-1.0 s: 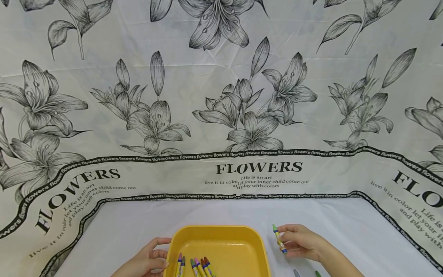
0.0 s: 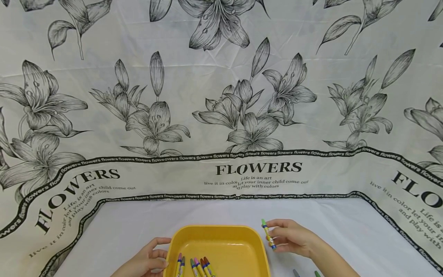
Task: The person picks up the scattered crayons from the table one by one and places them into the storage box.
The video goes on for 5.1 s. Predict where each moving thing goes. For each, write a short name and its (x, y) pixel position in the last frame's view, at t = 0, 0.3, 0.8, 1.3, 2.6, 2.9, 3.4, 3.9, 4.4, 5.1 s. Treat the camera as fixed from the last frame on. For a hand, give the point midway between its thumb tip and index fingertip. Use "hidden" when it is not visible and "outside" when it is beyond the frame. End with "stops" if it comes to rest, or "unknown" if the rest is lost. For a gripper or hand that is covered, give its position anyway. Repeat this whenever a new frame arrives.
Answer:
light green crayon: (269, 234) (263, 234) (254, 236) (242, 238) (220, 261) (219, 262) (217, 264) stops
right hand: (270, 228) (266, 229) (256, 230) (245, 233) (223, 257) (222, 258) (223, 257) (234, 238) (253, 229) (277, 226)

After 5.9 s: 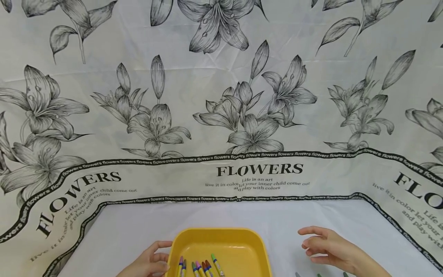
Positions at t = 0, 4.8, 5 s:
dark green crayon: (346, 275) (314, 246) (304, 243)

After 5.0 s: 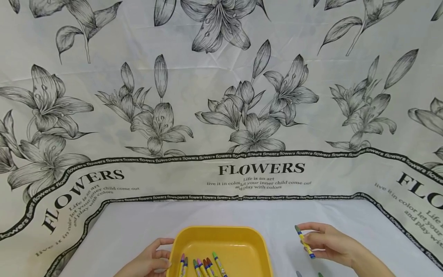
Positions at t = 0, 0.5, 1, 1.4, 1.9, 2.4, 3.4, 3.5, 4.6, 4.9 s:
dark green crayon: (305, 242) (286, 236) (269, 235) (260, 237) (247, 241) (232, 252) (223, 264) stops
right hand: (305, 232) (287, 226) (270, 226) (261, 228) (248, 233) (235, 244) (228, 255) (230, 253) (258, 233) (268, 234)

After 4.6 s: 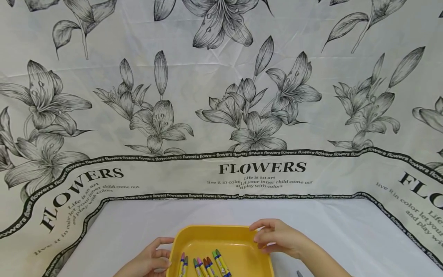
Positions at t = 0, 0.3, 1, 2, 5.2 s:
right hand: (258, 233) (270, 234) (287, 238) (314, 246) unknown

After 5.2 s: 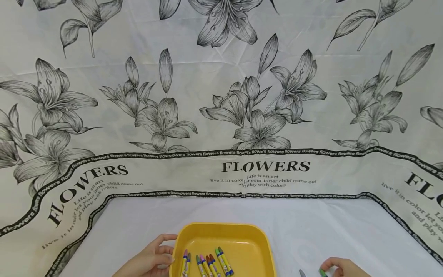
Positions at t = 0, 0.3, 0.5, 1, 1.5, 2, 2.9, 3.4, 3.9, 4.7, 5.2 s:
green crayon: hidden (324, 271) (320, 267) (308, 258) (289, 247) (271, 242) (250, 238) (238, 244) (232, 253) (230, 259) (230, 259)

